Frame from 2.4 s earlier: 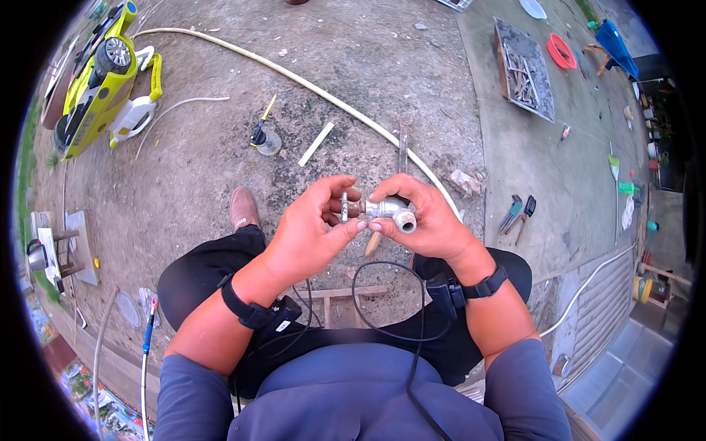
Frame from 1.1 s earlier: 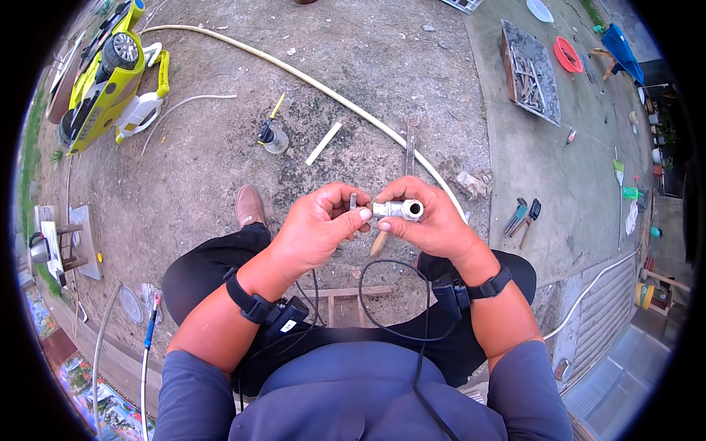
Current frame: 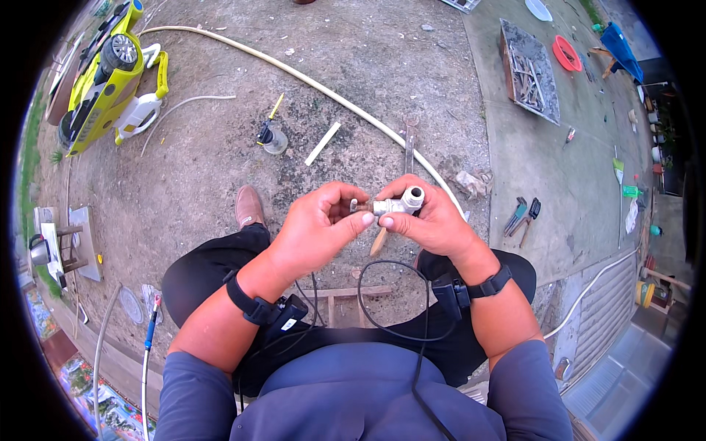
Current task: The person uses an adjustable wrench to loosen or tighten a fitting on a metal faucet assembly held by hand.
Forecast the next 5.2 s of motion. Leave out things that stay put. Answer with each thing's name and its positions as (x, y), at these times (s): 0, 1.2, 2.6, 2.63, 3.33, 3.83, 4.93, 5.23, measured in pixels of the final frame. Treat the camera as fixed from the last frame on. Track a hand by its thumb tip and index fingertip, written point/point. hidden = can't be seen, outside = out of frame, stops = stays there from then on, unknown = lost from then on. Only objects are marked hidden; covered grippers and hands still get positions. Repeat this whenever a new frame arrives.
left hand: (366, 215)/(364, 204) (367, 220)/(367, 207) (358, 218)/(361, 207) (358, 219)/(361, 207) (361, 205)/(367, 211) (363, 225)/(362, 211) (292, 221)/(293, 216) (317, 241)/(318, 239)
right hand: (383, 224)/(381, 202) (383, 224)/(382, 204) (392, 210)/(385, 199) (392, 208)/(385, 200) (394, 205)/(390, 191) (395, 199)/(384, 203) (387, 214)/(376, 188) (400, 200)/(391, 182)

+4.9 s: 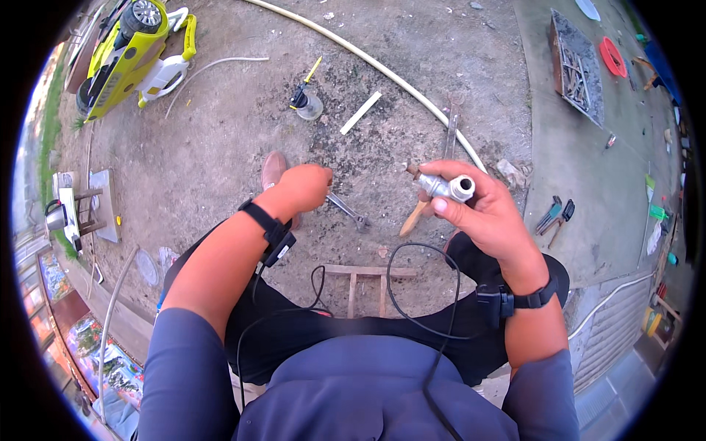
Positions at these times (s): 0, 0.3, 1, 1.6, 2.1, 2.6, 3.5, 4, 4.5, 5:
silver metal faucet: (441, 186) (451, 183) (468, 112) (471, 112) (521, 146) (507, 176) (478, 170) (474, 169) (471, 164) (480, 160)
adjustable wrench: (345, 209) (345, 209) (350, 214) (356, 219) (424, 123) (448, 194) (450, 168) stops
left hand: (323, 193)/(324, 188) (346, 216)/(348, 213) (346, 218)/(342, 218) (348, 233)/(347, 229) (401, 151)/(391, 159) (425, 201)/(414, 197) (430, 180)/(421, 176) (433, 187)/(424, 182) (430, 187)/(419, 181) (426, 186)/(420, 164)
right hand: (434, 202)/(425, 170) (452, 188)/(441, 165) (490, 94)/(460, 104) (487, 106)/(468, 102) (513, 152)/(514, 126) (494, 180)/(512, 152) (475, 182)/(486, 149) (472, 183)/(480, 148) (463, 173)/(474, 151) (485, 152)/(462, 150)

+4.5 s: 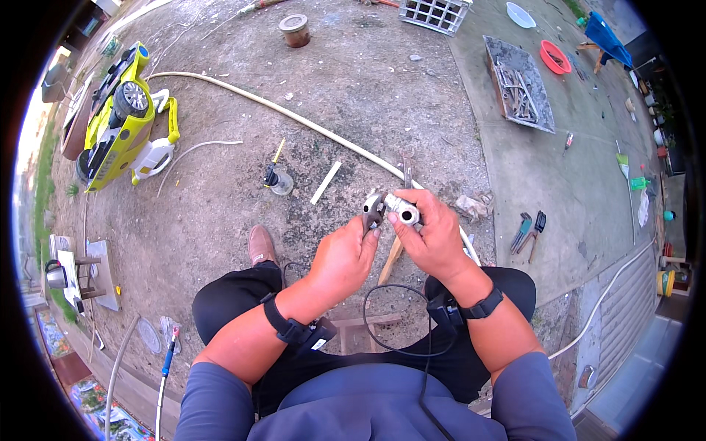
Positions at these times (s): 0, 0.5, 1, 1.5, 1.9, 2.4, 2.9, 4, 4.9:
silver metal faucet: (400, 208) (409, 204) (417, 193) (399, 214) (395, 217) (393, 216) (400, 205) (396, 213) (385, 219)
left hand: (376, 235)/(368, 232) (372, 234)/(365, 218) (368, 238)/(359, 230) (365, 237)/(359, 228) (366, 237)/(360, 229) (365, 236)/(356, 231) (362, 233)/(360, 234) (362, 236)/(362, 231) (364, 241)/(368, 237)
right hand: (395, 217)/(401, 198) (410, 196)/(394, 199) (412, 195)/(406, 187) (395, 218)/(396, 195) (401, 222)/(391, 198) (401, 224)/(389, 199) (402, 210)/(402, 189) (398, 217)/(396, 194) (393, 226)/(385, 204)

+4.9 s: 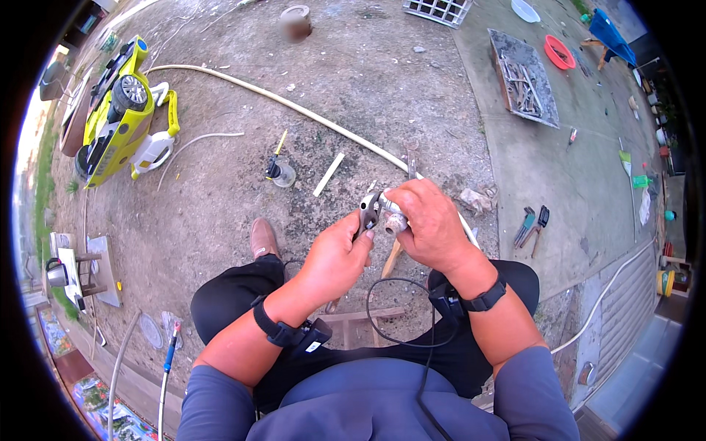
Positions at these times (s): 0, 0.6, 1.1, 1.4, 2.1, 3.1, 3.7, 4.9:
silver metal faucet: (392, 212) (394, 211) (401, 202) (407, 206) (417, 195) (394, 218) (401, 210) (401, 219)
adjustable wrench: (366, 218) (368, 223) (371, 218) (376, 218) (380, 213) (331, 211) (328, 208) (340, 227)
left hand: (370, 234)/(373, 231) (377, 239)/(373, 231) (375, 235)/(366, 206) (370, 231)/(362, 199) (376, 227)/(368, 194) (361, 210)/(358, 213) (360, 210)/(360, 211) (369, 228)/(364, 207)
right hand: (399, 220)/(391, 197) (387, 217)/(393, 196) (397, 200)/(390, 201) (407, 193)/(390, 201) (424, 179)/(402, 188) (390, 203)/(382, 214) (394, 200)/(388, 210) (400, 195)/(387, 213)

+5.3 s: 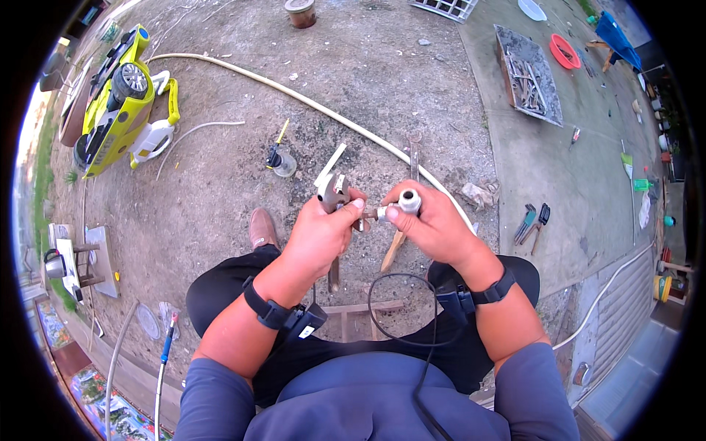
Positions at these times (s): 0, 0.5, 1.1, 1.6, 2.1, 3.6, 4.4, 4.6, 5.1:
silver metal faucet: (396, 209) (405, 210) (407, 204) (402, 210) (403, 206) (389, 193) (381, 207) (381, 209) (380, 215)
adjustable wrench: (332, 203) (350, 227) (332, 205) (344, 227) (335, 211) (323, 216) (346, 227) (344, 226) (337, 217)
left hand: (360, 201)/(363, 201) (372, 220)/(367, 198) (363, 207)/(360, 195) (366, 218)/(365, 202) (365, 208)/(363, 202) (344, 189)/(348, 196) (367, 217)/(375, 225) (367, 214)/(375, 223) (357, 202)/(365, 215)
right hand: (393, 204)/(389, 205) (401, 188)/(389, 205) (400, 191)/(397, 204) (401, 188)/(388, 207) (400, 191)/(398, 205) (389, 208)/(390, 159) (392, 215)/(398, 185) (392, 215)/(396, 186) (391, 223)/(394, 192)

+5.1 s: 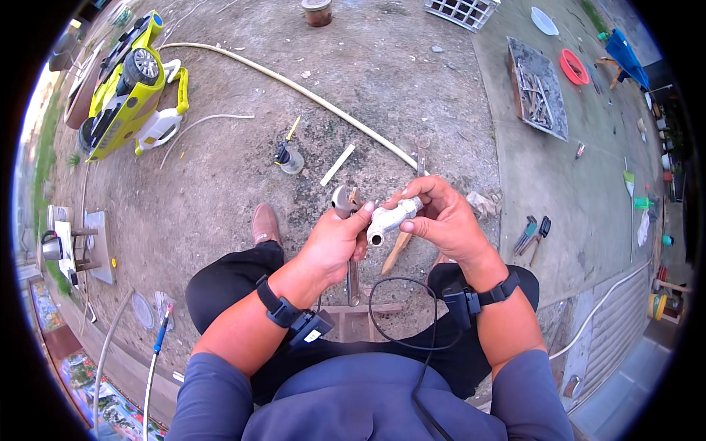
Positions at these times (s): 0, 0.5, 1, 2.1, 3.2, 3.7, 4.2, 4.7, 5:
silver metal faucet: (390, 218) (378, 227) (393, 215) (350, 360) (402, 164) (396, 171) (387, 171) (385, 189) (389, 189)
adjustable wrench: (346, 217) (359, 222) (350, 229) (339, 221) (333, 208) (330, 207) (335, 214) (317, 211) (319, 212)
left hand: (368, 203)/(375, 217) (382, 226)/(386, 227) (373, 212)/(376, 210) (358, 217)/(366, 198) (360, 211)/(366, 195) (356, 207)/(356, 191) (366, 205)/(362, 193) (349, 200)/(346, 198) (345, 194)/(346, 200)
right hand: (402, 227)/(407, 197) (386, 243)/(383, 214) (389, 231)/(394, 200) (365, 386)/(348, 401) (410, 160)/(410, 150) (421, 155)/(400, 158) (406, 170)/(396, 165) (377, 185)/(379, 188) (374, 189)/(383, 190)

